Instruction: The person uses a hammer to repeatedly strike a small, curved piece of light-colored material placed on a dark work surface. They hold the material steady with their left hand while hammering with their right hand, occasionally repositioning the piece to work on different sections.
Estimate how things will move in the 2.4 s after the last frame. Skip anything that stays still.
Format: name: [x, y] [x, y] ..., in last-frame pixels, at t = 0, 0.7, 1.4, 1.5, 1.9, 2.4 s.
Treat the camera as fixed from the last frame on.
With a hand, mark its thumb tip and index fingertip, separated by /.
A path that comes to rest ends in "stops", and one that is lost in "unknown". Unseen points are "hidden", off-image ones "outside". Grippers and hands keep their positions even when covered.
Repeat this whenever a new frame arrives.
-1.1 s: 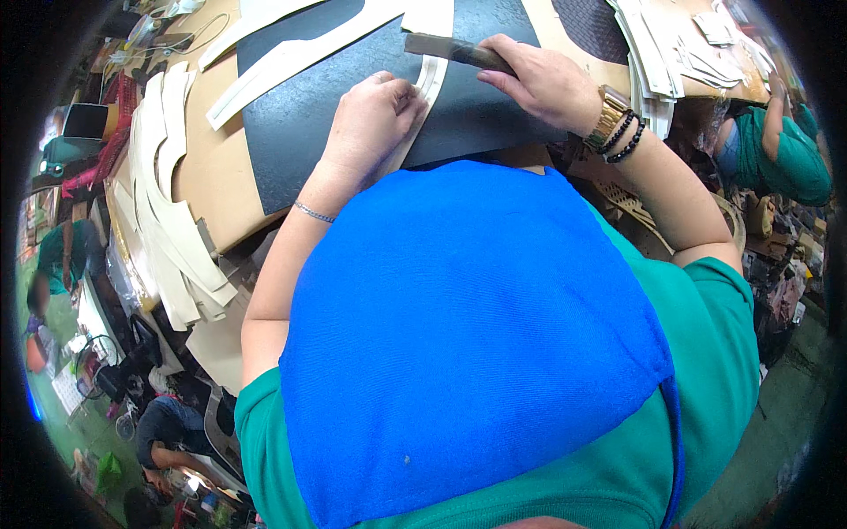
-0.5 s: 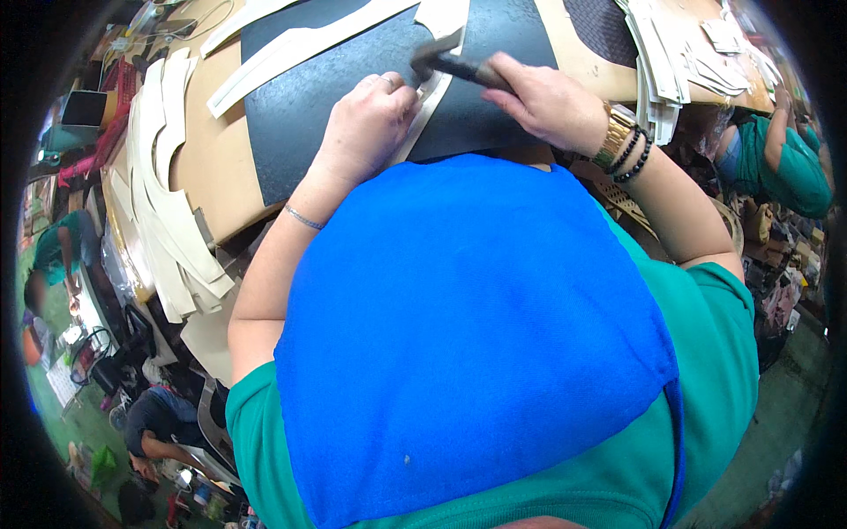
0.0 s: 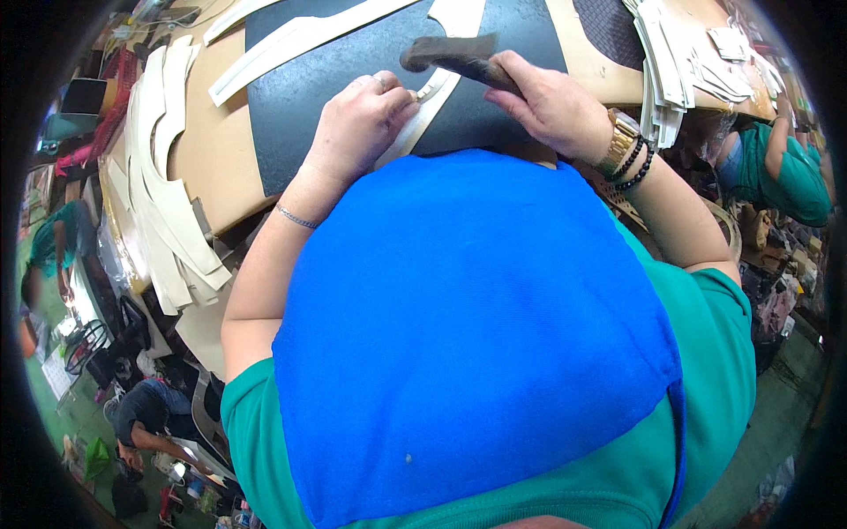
dark metal hammer: [466, 63] [457, 84] [448, 83] [438, 88] [448, 51] [426, 24]
curved cream leather piece: [438, 90] [432, 108] [428, 108] [423, 110] [425, 69] [426, 64]
left hand: [417, 107]/[408, 98] [389, 113]/[397, 104] [386, 141]/[373, 122] [386, 142]/[367, 125] [394, 93]/[367, 72] [386, 88]/[381, 74]
right hand: [490, 100]/[504, 79] [488, 108]/[494, 86] [473, 114]/[479, 94] [464, 109]/[473, 88] [474, 83]/[488, 69] [445, 56]/[456, 42]

